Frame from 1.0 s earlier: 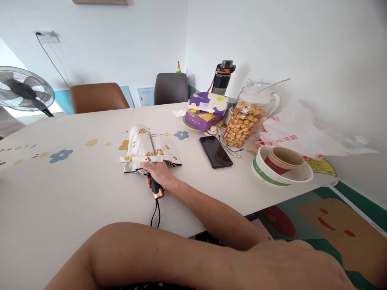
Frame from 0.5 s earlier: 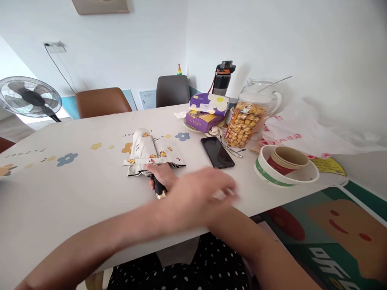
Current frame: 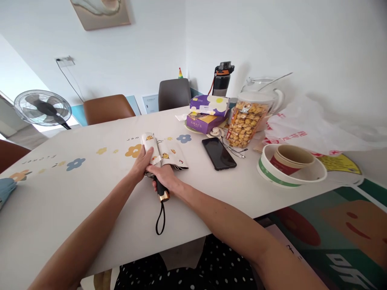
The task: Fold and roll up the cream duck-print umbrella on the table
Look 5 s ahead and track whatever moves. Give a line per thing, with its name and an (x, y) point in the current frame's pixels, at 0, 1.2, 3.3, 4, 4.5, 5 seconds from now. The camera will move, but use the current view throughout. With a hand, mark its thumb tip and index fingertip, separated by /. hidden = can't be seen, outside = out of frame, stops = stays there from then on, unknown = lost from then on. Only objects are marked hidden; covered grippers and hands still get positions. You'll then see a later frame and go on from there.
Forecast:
cream duck-print folding umbrella: (155, 160) (142, 165) (151, 165) (154, 163) (152, 167) (149, 163)
left hand: (153, 148)/(152, 145) (120, 144)/(150, 151) (164, 162)/(166, 147) (185, 168)/(191, 167) (167, 137)/(177, 135) (118, 166)/(126, 162)
right hand: (145, 167)/(150, 170) (143, 164)/(135, 181) (146, 169)/(147, 172) (153, 167)/(168, 155) (146, 171)/(147, 176) (141, 173)/(144, 174)

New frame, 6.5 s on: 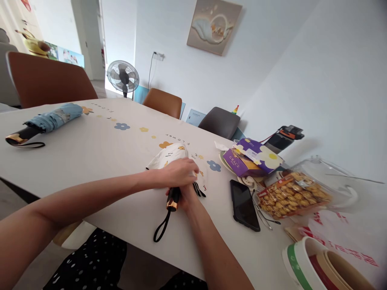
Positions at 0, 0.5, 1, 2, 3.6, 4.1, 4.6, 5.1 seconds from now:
left hand: (195, 177)/(198, 176) (202, 194)/(204, 197) (212, 170)/(221, 169) (144, 159)/(149, 160) (183, 142)/(184, 148) (204, 185)/(206, 177) (201, 186)/(204, 187) (187, 146)/(192, 149)

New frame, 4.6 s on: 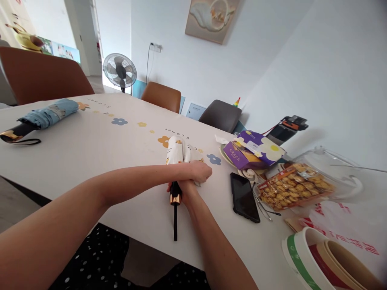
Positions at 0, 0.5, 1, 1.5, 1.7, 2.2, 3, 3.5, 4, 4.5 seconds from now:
cream duck-print folding umbrella: (175, 159) (178, 160) (178, 158) (181, 156) (181, 155) (176, 155) (184, 156) (176, 159) (174, 162) (174, 162)
left hand: (201, 179)/(203, 181) (185, 139)/(191, 141) (155, 148)/(158, 149) (155, 148)/(160, 146) (175, 149)/(177, 143) (184, 141)/(186, 148) (188, 147)/(187, 152) (182, 152)/(178, 155) (211, 183)/(213, 183) (214, 167)/(214, 172)
right hand: (174, 164)/(173, 171) (170, 165)/(171, 172) (180, 157)/(176, 168) (176, 161)/(177, 167) (173, 162)/(175, 167) (170, 163)/(168, 170) (172, 162)/(176, 165) (169, 161)/(166, 166) unknown

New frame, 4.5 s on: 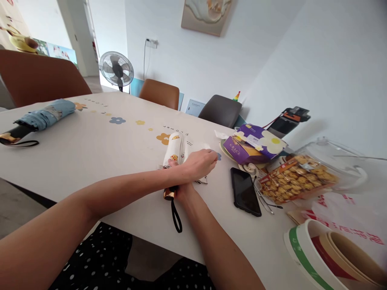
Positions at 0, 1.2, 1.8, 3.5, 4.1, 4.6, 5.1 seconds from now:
cream duck-print folding umbrella: (173, 159) (179, 151) (179, 154) (172, 158) (175, 155) (184, 151) (176, 154)
left hand: (214, 162)/(214, 167) (148, 151)/(152, 154) (186, 145)/(182, 147) (211, 163)/(210, 168) (156, 136)/(159, 135) (158, 148)/(161, 149) (171, 152)/(173, 143)
right hand: (169, 161)/(175, 166) (179, 153)/(177, 162) (167, 165)/(170, 172) (170, 158)/(169, 164) (170, 158)/(170, 165) (183, 152)/(179, 162) (168, 161)/(170, 170)

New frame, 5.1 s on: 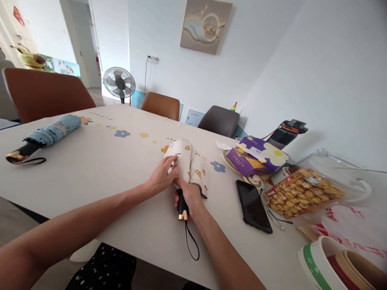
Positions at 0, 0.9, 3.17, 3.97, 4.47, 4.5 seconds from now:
cream duck-print folding umbrella: (183, 169) (159, 167) (180, 138) (185, 137) (182, 137) (181, 137)
left hand: (177, 168)/(179, 158) (161, 146)/(170, 151) (203, 146)/(194, 146) (179, 122)/(182, 123) (159, 129)/(160, 130) (158, 128)/(159, 129)
right hand: (175, 177)/(177, 185) (154, 177)/(155, 173) (175, 148)/(176, 149) (178, 142)/(178, 147) (185, 138)/(179, 148) (185, 138)/(179, 148)

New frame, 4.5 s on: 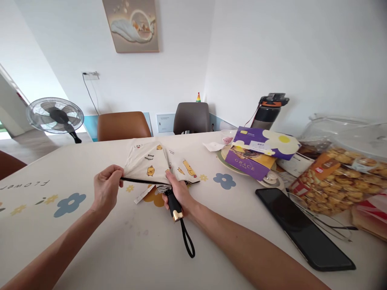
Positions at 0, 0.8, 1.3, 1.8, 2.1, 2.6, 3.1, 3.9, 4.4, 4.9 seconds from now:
cream duck-print folding umbrella: (162, 171) (161, 173) (154, 178) (155, 178) (160, 180) (155, 177) (156, 178) (154, 174) (149, 193) (140, 226)
left hand: (121, 175)/(123, 177) (163, 167)/(158, 157) (151, 152)/(154, 153) (151, 153)/(157, 156) (169, 164)/(168, 150) (176, 184)/(187, 179) (184, 177)/(189, 168) (135, 176)/(133, 171) (144, 210)/(149, 218) (143, 223)/(151, 220)
right hand: (168, 171)/(166, 189) (162, 178)/(162, 191) (155, 185)/(155, 196) (155, 188)/(152, 196) (156, 182)/(156, 188) (153, 194)/(152, 198) (159, 188)/(161, 187) (151, 198)/(152, 194) (143, 217)/(145, 215) (131, 275)/(132, 284)

